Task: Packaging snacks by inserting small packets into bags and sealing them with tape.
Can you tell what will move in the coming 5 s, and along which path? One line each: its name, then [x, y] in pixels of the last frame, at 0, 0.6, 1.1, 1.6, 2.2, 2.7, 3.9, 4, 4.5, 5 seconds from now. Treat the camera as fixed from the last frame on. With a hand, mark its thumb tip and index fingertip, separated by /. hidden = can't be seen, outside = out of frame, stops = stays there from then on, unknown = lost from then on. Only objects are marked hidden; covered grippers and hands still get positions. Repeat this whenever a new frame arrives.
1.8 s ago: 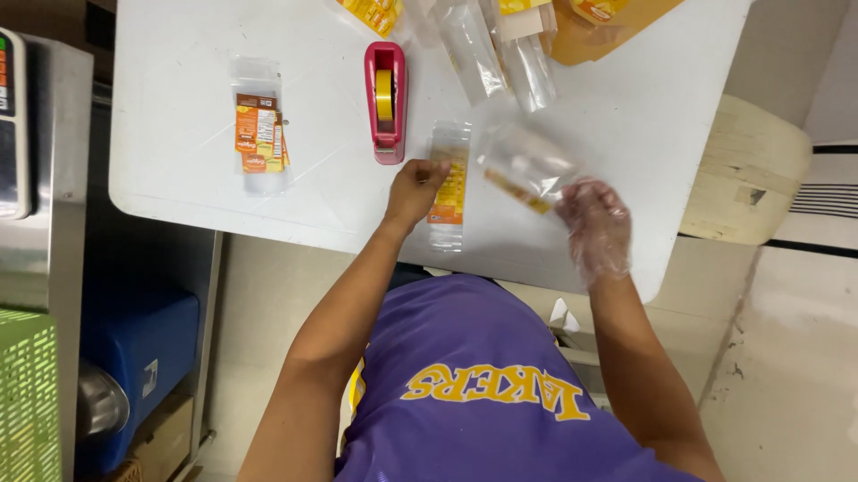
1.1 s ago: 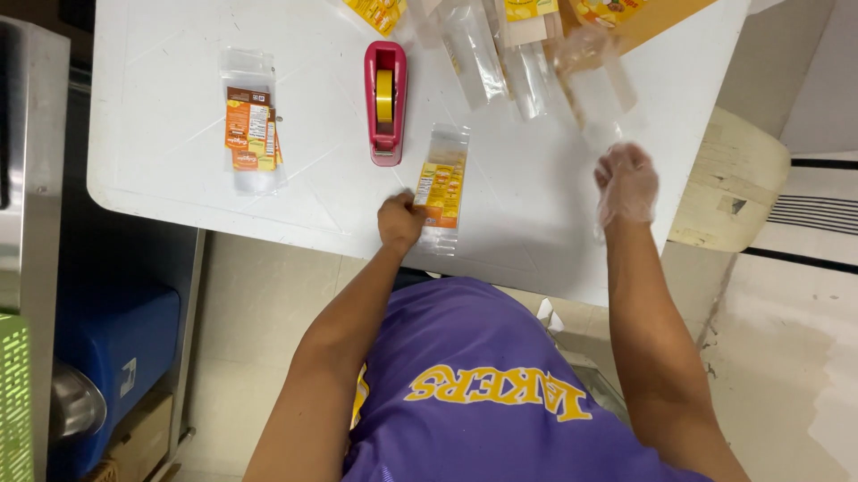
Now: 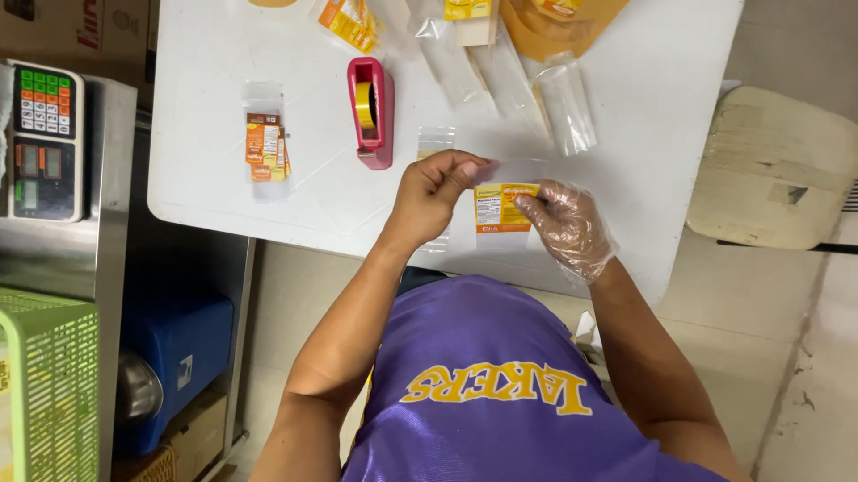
clear zip pouch with yellow-orange label: [507, 208] [542, 157] [557, 183] [539, 206] [540, 221] [540, 193] [505, 147] [504, 150] [491, 171] [463, 196]
left hand: [476, 164]/[491, 162] [535, 203]/[534, 205] [543, 214]/[539, 219] [536, 230]/[531, 235] [546, 257]/[529, 208] [513, 223]/[496, 211] [497, 200]/[500, 198] [498, 201]/[501, 199] [484, 212]/[488, 216] [477, 224]/[476, 229]
right hand: [517, 197]/[517, 197] [554, 205]/[539, 193] [540, 228]/[536, 209] [557, 228]/[541, 215] [526, 236]/[521, 230] [544, 202]/[540, 209] [520, 188]/[521, 194] [514, 195]/[514, 201] [499, 210]/[502, 213] [487, 217]/[488, 217]

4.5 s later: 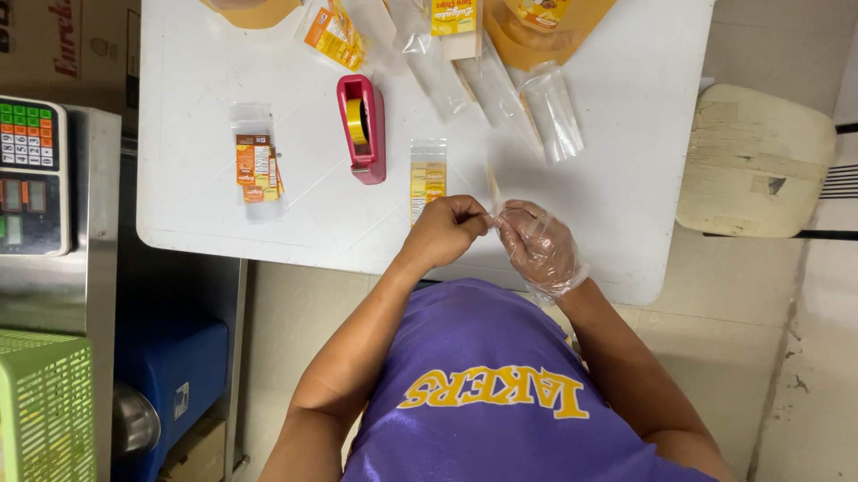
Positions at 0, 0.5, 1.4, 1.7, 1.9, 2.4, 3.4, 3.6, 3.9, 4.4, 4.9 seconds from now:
clear zip pouch with yellow-orange label: [493, 185] [471, 206] [453, 196] [460, 207] [445, 192] [441, 201] [447, 185] [446, 183] [449, 183] [451, 187] [471, 151]
left hand: [483, 222]/[487, 226] [477, 235]/[476, 240] [432, 218]/[430, 227] [444, 223]/[440, 234] [455, 224]/[444, 234] [470, 238]/[461, 240] [479, 231]/[467, 239] [478, 229]/[467, 237] [480, 229]/[469, 233] [490, 234]/[485, 226] [507, 219]/[501, 219]
right hand: [498, 220]/[501, 222] [487, 227]/[488, 227] [497, 211]/[498, 213] [478, 236]/[475, 239] [476, 230]/[478, 211] [482, 238]/[481, 229] [489, 219]/[484, 199] [481, 224]/[486, 200] [489, 231]/[483, 222] [489, 209]/[489, 191] [489, 166]/[481, 145]

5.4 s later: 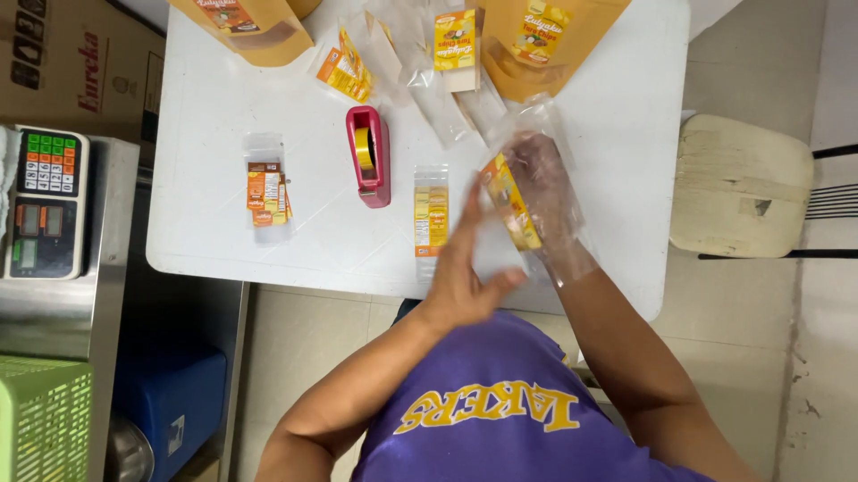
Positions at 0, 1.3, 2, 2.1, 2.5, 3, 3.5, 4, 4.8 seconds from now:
clear zip pouch with yellow-orange label: [530, 194] [536, 257] [531, 273] [525, 268] [518, 255] [508, 267] [512, 263] [504, 249] [515, 244]
left hand: [522, 280]/[483, 184] [467, 180]/[477, 166] [478, 213]/[486, 196] [472, 209]/[476, 198] [457, 211]/[474, 200] [362, 180]/[362, 179] [372, 195]/[372, 189] [379, 202]/[375, 202] [379, 212]/[380, 211]
right hand: [500, 158]/[512, 146] [511, 241]/[492, 211] [484, 219]/[486, 220] [484, 236]/[479, 225] [473, 232]/[469, 220] [458, 245]/[453, 234] [470, 237]/[466, 228] [457, 226]/[452, 220] [457, 231]/[455, 225]

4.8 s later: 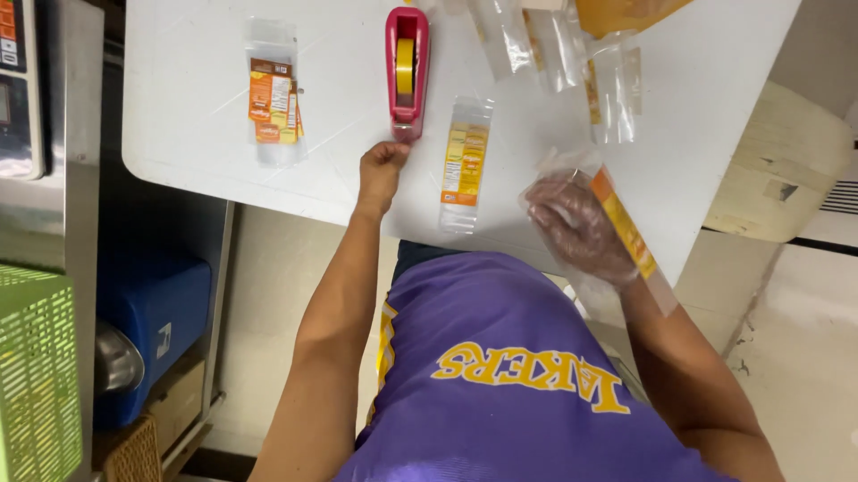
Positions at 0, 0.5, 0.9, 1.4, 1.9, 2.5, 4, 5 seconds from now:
clear zip pouch with yellow-orange label: [601, 238] [683, 278] [695, 295] [628, 268] [532, 210] outside outside outside
clear zip pouch with yellow-orange label: [465, 163] [465, 163] [465, 163] [465, 163] [465, 163] [465, 163] [582, 223] [661, 179]
left hand: [408, 150]/[409, 149] [601, 224]/[583, 226] [636, 257]/[609, 257] [564, 263]/[543, 254] [484, 175]/[494, 131] outside [579, 185]/[593, 172] [669, 252]/[658, 188]
right hand: [532, 210]/[530, 202] [708, 259]/[690, 236] [721, 286]/[706, 264] [552, 258]/[562, 257] [499, 204]/[487, 197] [556, 203]/[556, 194] [597, 195]/[597, 188] [647, 199]/[649, 197]

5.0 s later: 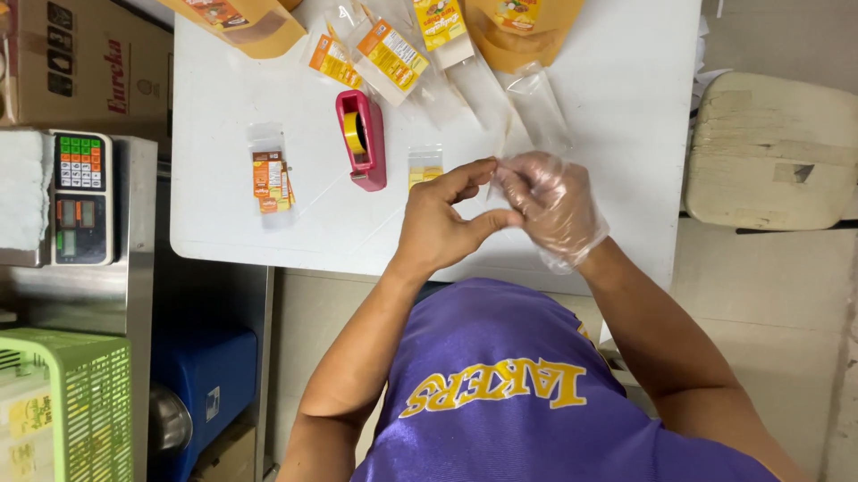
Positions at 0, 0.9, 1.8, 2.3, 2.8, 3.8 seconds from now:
clear zip pouch with yellow-orange label: [501, 158] [457, 127] [507, 174] [535, 209] [522, 210] [514, 187]
left hand: [519, 216]/[493, 164] [491, 185]/[487, 186] [498, 183]/[469, 144] [471, 153]/[479, 153] [463, 157]/[467, 154] [445, 167]/[456, 144]
right hand: [497, 176]/[499, 175] [473, 160]/[459, 157] [453, 155]/[478, 130] [489, 179]/[483, 165] [503, 180]/[489, 159] [455, 172]/[452, 167]

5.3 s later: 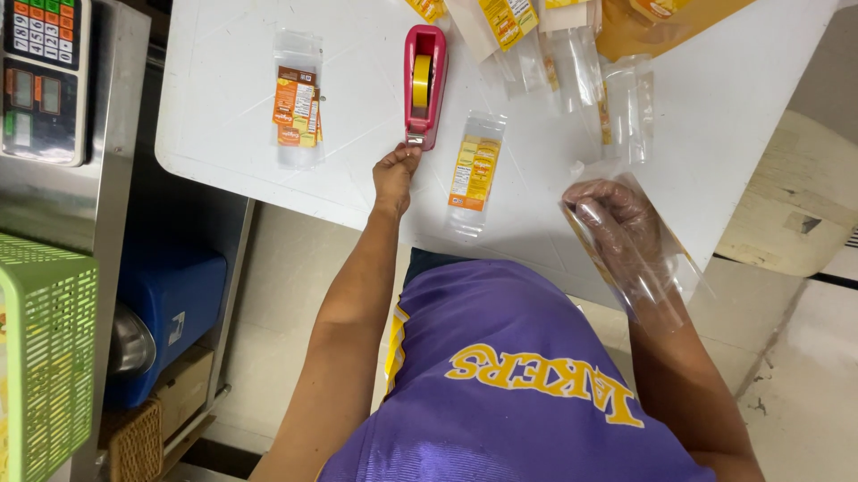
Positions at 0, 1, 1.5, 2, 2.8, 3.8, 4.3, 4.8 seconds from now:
clear zip pouch with yellow-orange label: [633, 248] [686, 321] [712, 344] [651, 278] outside hidden hidden hidden
clear zip pouch with yellow-orange label: [475, 174] [475, 174] [475, 174] [475, 174] [475, 174] [499, 182] [606, 274] [653, 211]
left hand: [420, 150]/[418, 147] [559, 228]/[543, 232] [613, 268]/[587, 264] [575, 227]/[567, 225] outside [493, 205]/[485, 199] [583, 221]/[595, 217] [653, 267]/[651, 266]
right hand: [579, 201]/[578, 199] [572, 299]/[586, 313] [698, 302]/[703, 307] [575, 274]/[572, 280] [614, 214]/[614, 200] [589, 250]/[589, 236] [590, 236]/[594, 232] [657, 248]/[638, 226]

